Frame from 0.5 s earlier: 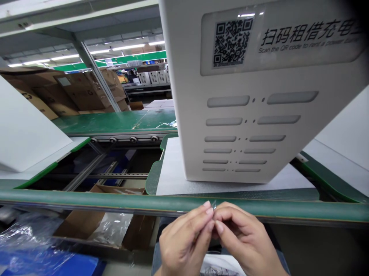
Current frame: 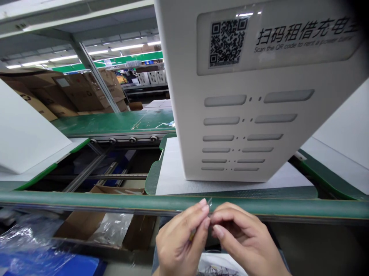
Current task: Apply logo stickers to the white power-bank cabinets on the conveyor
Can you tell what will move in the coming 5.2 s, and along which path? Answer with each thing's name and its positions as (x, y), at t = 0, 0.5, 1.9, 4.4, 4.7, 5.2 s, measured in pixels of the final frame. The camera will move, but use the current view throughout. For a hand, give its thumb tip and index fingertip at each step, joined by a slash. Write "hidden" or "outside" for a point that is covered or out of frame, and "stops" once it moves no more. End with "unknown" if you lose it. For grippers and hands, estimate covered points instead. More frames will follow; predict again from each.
clear sticker with colorful logos: (209, 210) (210, 223) (174, 211) (104, 209) (86, 204) (9, 250)
clear sticker backing strip: hidden hidden (126, 222) (84, 233) hidden hidden
left hand: (202, 221)/(208, 212) (209, 222)/(215, 215) (137, 222)/(141, 223) (83, 229)/(82, 231) (12, 223)/(2, 221) (8, 206)/outside
right hand: (214, 226)/(209, 227) (217, 225)/(212, 230) (212, 211)/(208, 211) (116, 187)/(116, 187) (108, 174)/(87, 186) (57, 195)/outside

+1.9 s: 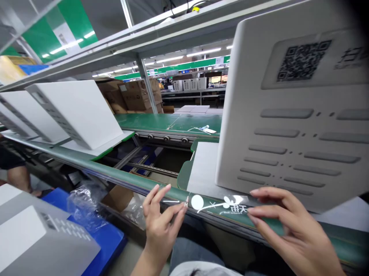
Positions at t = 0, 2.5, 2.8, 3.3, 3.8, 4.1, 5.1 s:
clear sticker with colorful logos: (214, 205) (159, 186) (151, 178) (126, 189) (161, 172) (183, 163) (257, 197)
clear sticker backing strip: (172, 202) (123, 204) hidden hidden hidden hidden hidden
left hand: (179, 205)/(183, 207) (123, 201)/(123, 202) (98, 179)/(93, 176) (127, 163)/(121, 163) (157, 155)/(158, 154) (159, 143)/(161, 143) (227, 184)/(225, 184)
right hand: (258, 215)/(252, 214) (170, 171)/(169, 171) (168, 159)/(154, 165) (146, 164)/(120, 153) (178, 174)/(170, 152) (225, 183)/(221, 178) (300, 214)/(307, 208)

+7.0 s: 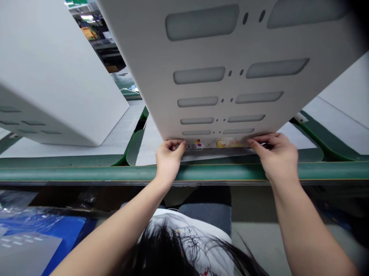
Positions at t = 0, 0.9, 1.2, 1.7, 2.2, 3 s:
clear sticker with colorful logos: (214, 143) (215, 144) (215, 144) (216, 144) (212, 143) (203, 139)
left hand: (186, 141)/(185, 144) (187, 141)/(185, 143) (186, 141)/(185, 143) (186, 141)/(185, 143) (173, 139)/(158, 137) (166, 138)/(158, 121)
right hand: (248, 140)/(251, 140) (248, 140)/(249, 139) (248, 139)/(249, 138) (247, 139)/(249, 138) (249, 139)/(263, 152) (202, 162)/(213, 160)

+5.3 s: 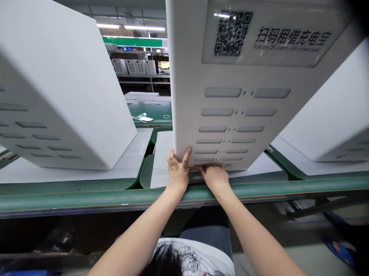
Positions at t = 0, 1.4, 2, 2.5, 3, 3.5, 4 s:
left hand: (188, 163)/(189, 149) (179, 174)/(184, 166) (188, 174)/(195, 166) (188, 174)/(194, 170) (186, 174)/(192, 175) (186, 176)/(193, 176) (185, 175)/(192, 167)
right hand: (197, 166)/(206, 175) (198, 178)/(194, 172) (202, 169)/(200, 171) (195, 165)/(195, 172) (195, 165)/(195, 170) (194, 164)/(197, 167) (196, 167)/(198, 169)

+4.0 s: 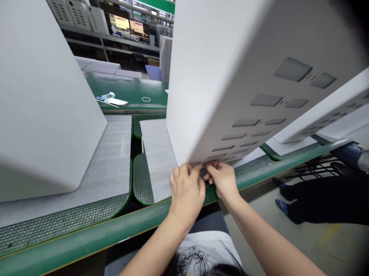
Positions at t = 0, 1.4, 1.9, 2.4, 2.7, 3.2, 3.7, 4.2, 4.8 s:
left hand: (197, 178)/(202, 166) (197, 179)/(202, 167) (196, 179)/(199, 170) (199, 178)/(202, 169) (219, 184)/(223, 170) (230, 177)/(224, 166) (211, 166)/(211, 162) (208, 165)/(209, 163) (217, 175)/(219, 172)
right hand: (207, 166)/(206, 166) (205, 163)/(206, 166) (210, 167)/(212, 170) (222, 171)/(223, 174) (233, 174)/(234, 177) (234, 174)/(234, 176) (220, 161)/(223, 170) (214, 161)/(219, 169) (224, 160)/(222, 168)

